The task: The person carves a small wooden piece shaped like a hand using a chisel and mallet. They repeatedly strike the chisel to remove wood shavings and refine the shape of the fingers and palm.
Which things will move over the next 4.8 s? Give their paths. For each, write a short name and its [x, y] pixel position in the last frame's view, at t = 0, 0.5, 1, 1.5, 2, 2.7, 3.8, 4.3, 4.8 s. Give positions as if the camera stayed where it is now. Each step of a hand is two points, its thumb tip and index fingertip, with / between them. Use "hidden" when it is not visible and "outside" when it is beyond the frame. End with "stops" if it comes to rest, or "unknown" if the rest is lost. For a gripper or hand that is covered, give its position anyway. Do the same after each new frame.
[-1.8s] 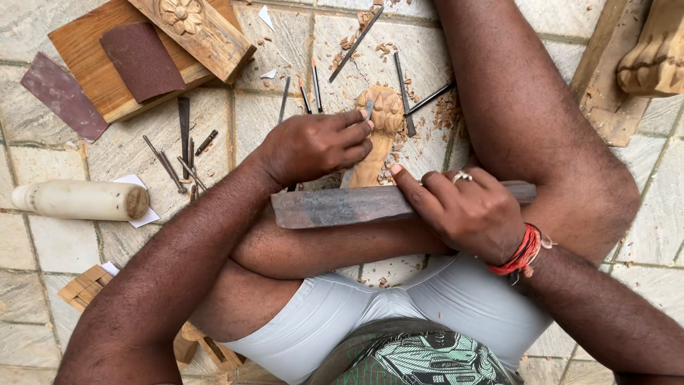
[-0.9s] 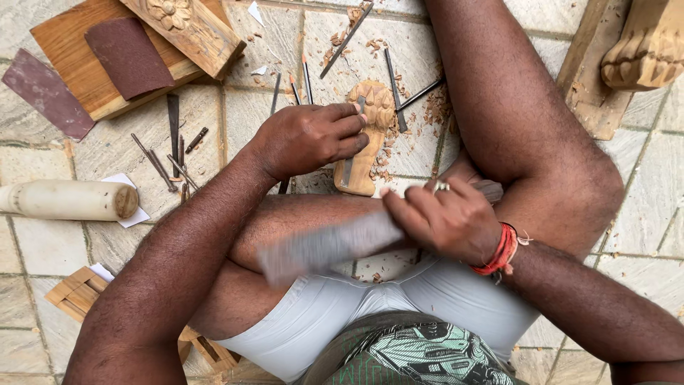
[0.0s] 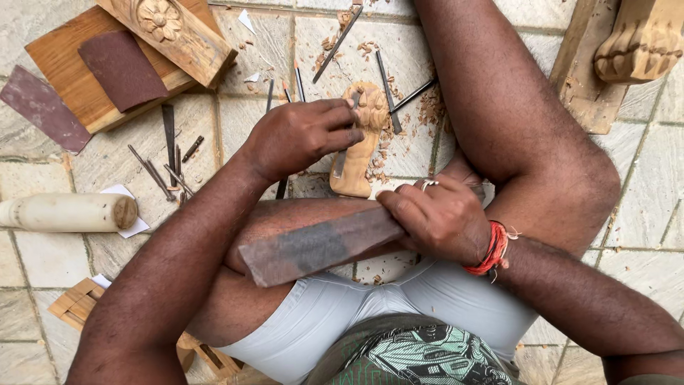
dark wooden mallet stick: [361, 232] [362, 205] [364, 184] [360, 227] [423, 212] [444, 216] [415, 233] [404, 225] [393, 200]
narrow flat steel chisel: [346, 135] [347, 134] [350, 128] [347, 150] [354, 148] [347, 151] [347, 145] [350, 139] [298, 100]
left hand: [343, 129]/[359, 131] [337, 127]/[352, 130] [336, 128]/[353, 127] [349, 141]/[351, 142] [354, 144]/[352, 141] [349, 150]/[348, 144] [347, 136]/[350, 138] [346, 139]/[348, 138] [315, 104]/[320, 101]
right hand: [399, 226]/[387, 192] [393, 216]/[392, 184] [395, 208]/[399, 178] [397, 224]/[391, 193] [418, 196]/[410, 171] [447, 187]/[444, 186] [425, 193]/[424, 188] [412, 186]/[418, 182] [421, 191]/[425, 180]

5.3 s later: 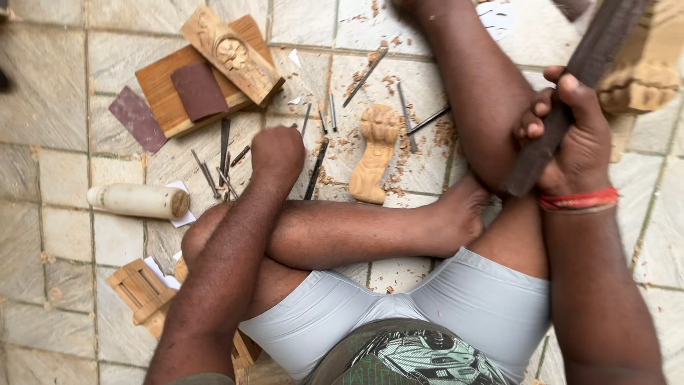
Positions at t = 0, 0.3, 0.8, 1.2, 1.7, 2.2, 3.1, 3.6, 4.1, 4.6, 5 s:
dark wooden mallet stick: [575, 86] [582, 87] [571, 90] [575, 98] [544, 93] [410, 186] [429, 187] [411, 218] [406, 212] [404, 215] [413, 199]
narrow flat steel chisel: [260, 147] [282, 148] stops
wide flat steel chisel: [316, 169] [316, 169] [357, 171] [389, 184] [363, 114] [372, 136] [375, 135] [369, 139] stops
small hand-shaped wooden carving: [374, 153] [374, 153] [374, 153] [397, 167] [382, 146] stops
left hand: [295, 157]/[285, 159] [329, 187]/[317, 176] [375, 178]/[345, 169] [396, 178]/[374, 179] [368, 124]/[372, 118] [368, 162]/[384, 147] [382, 151]/[390, 144] [372, 153]/[382, 149] [367, 157]/[377, 152] [365, 153]/[376, 149] [365, 151]/[378, 149]
right hand: [569, 81]/[551, 79] [580, 73]/[561, 76] [557, 81]/[547, 88] [552, 101]/[549, 104] [540, 68]/[524, 72] [433, 168]/[433, 147] [445, 201]/[451, 176] [440, 220]/[429, 187] [433, 206]/[405, 180] [434, 209]/[406, 180] [441, 208]/[415, 172]

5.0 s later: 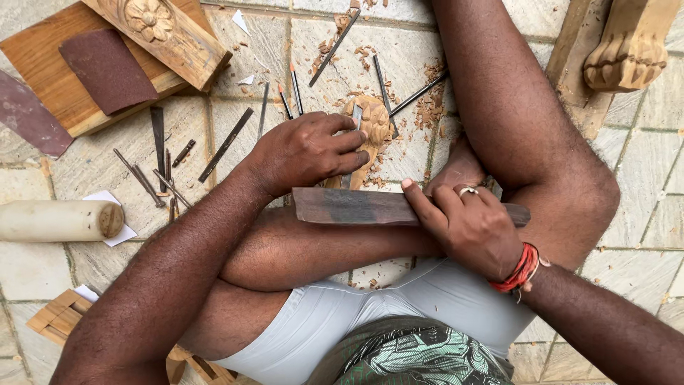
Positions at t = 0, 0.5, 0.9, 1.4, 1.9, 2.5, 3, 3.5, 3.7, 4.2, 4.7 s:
dark wooden mallet stick: [408, 210] [395, 234] [393, 254] [392, 230] [394, 216] [378, 251] [386, 222] [376, 241] [389, 215] [373, 244] [383, 209]
left hand: [346, 150]/[361, 148] [341, 154]/[358, 153] [339, 150]/[357, 154] [339, 153]/[355, 152] [339, 150]/[359, 150] [339, 148]/[349, 151] [337, 145]/[351, 151] [339, 141]/[353, 148] stops
right hand: [437, 217]/[411, 180] [420, 224]/[394, 201] [419, 245]/[394, 218] [412, 235]/[406, 191] [416, 231]/[410, 182] [416, 253]/[396, 211] [407, 232]/[407, 190] [412, 232]/[398, 197] [414, 230]/[414, 189] [401, 233]/[402, 200] [412, 233]/[414, 190]

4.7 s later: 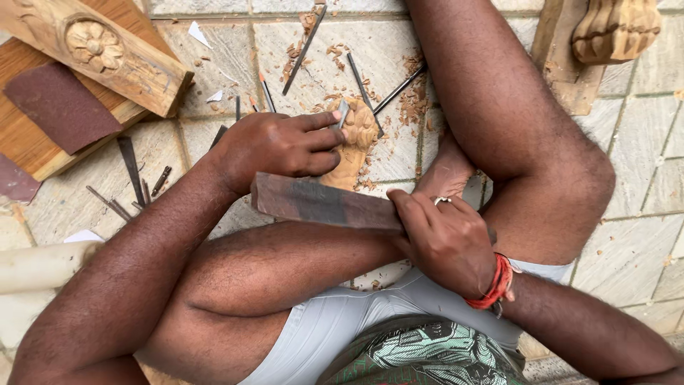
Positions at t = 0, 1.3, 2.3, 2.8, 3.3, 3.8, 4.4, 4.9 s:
dark wooden mallet stick: [370, 214] [361, 215] [375, 249] [380, 216] [378, 226] [368, 260] [370, 245] [367, 235]
wide flat steel chisel: [330, 142] [331, 144] [334, 155] [330, 156] [333, 156] [332, 151] [338, 147] [332, 158]
left hand: [312, 144]/[328, 151] [316, 157]/[325, 158] [335, 163]/[338, 160] [338, 160]/[335, 159] [332, 168]/[332, 161] [331, 154]/[336, 155] [332, 150]/[340, 149] [327, 163]/[333, 165]
right hand: [403, 235]/[399, 193] [392, 233]/[390, 199] [397, 234]/[380, 207] [398, 226]/[389, 186] [402, 228]/[391, 191] [395, 242]/[385, 212] [392, 234]/[392, 202] [396, 242]/[387, 206]

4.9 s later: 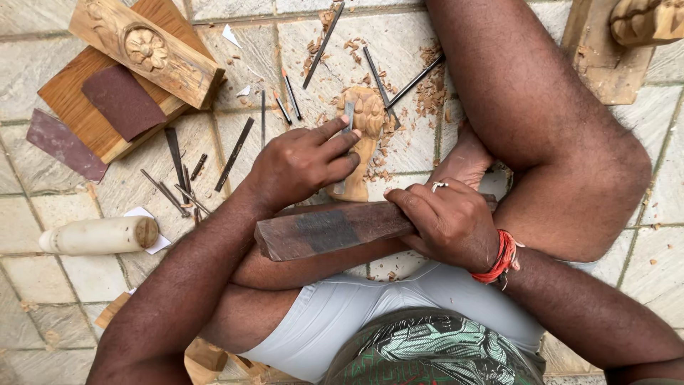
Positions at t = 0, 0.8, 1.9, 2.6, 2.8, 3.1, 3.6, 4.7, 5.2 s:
dark wooden mallet stick: [374, 221] [380, 216] [363, 236] [358, 240] [363, 216] [368, 205] [361, 225] [366, 230] [562, 118]
wide flat steel chisel: [344, 148] [351, 152] [348, 147] [345, 148] [348, 147] [350, 137] [343, 142] [348, 142] [354, 78]
left hand: [340, 153]/[346, 154] [356, 163]/[358, 157] [343, 156]/[355, 156] [338, 161]/[346, 155] [339, 163]/[349, 153] [341, 150]/[348, 146] [332, 148]/[338, 151] [357, 148]/[359, 146] [368, 78]/[360, 44]
right hand: [406, 230]/[392, 193] [400, 222]/[395, 188] [385, 222]/[371, 195] [387, 225]/[365, 194] [394, 231]/[375, 182] [395, 219]/[382, 174] [393, 223]/[373, 187] [393, 248]/[377, 200] [546, 129]/[535, 110]

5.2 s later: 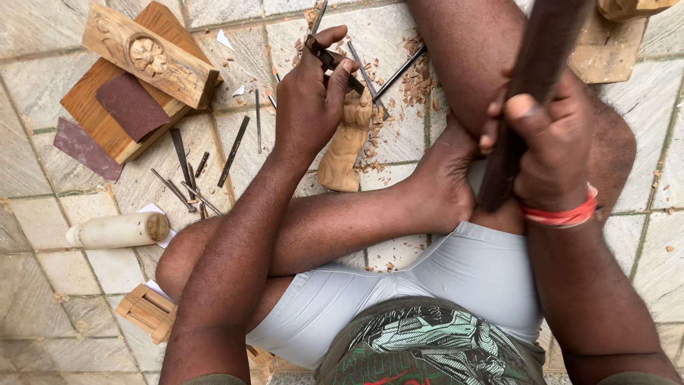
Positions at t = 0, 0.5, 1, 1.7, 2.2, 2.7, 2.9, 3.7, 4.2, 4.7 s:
dark wooden mallet stick: [531, 91] [531, 86] [460, 69] [494, 87] [467, 180] [462, 161] [455, 150] [462, 162] [460, 147] [459, 139]
wide flat steel chisel: [335, 64] [355, 48] [370, 36] [344, 81] [367, 150] [370, 146] [371, 140] [374, 142] [372, 136] [371, 130]
left hand: [349, 63]/[338, 30] [368, 55]/[364, 35] [371, 61]/[367, 44] [342, 78]/[348, 77] [370, 145]/[364, 151] [370, 143]/[366, 149] [369, 140]/[366, 146] [373, 137]/[367, 147] [369, 136]/[368, 144] [371, 135]/[367, 141]
right hand: [513, 102]/[509, 86] [486, 127]/[509, 85] [441, 120]/[471, 11] [464, 93]/[491, 16] [455, 163]/[449, 145] [451, 145]/[444, 140] [439, 140]/[442, 132] [445, 144]/[447, 137] [442, 136]/[456, 126] [446, 132]/[460, 126]

